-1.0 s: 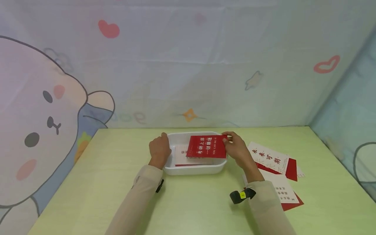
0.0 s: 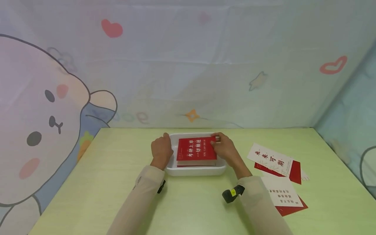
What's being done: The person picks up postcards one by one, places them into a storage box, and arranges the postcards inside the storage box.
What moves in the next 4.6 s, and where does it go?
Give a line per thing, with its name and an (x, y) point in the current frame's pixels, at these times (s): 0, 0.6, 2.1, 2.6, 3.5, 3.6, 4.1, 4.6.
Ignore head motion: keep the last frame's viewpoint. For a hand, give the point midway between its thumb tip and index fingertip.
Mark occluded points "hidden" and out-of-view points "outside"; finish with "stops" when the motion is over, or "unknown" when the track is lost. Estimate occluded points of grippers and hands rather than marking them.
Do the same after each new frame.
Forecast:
right hand: (215, 137) (212, 138) (210, 146) (209, 148) stops

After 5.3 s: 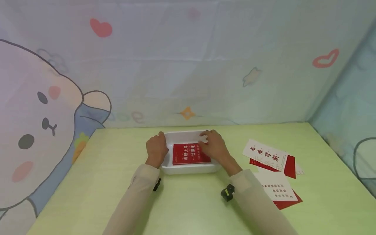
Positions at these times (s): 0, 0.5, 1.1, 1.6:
right hand: (204, 137) (212, 133) (223, 129) (234, 131)

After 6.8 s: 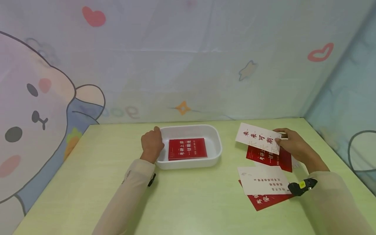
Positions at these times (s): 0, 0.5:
right hand: (272, 134) (265, 131)

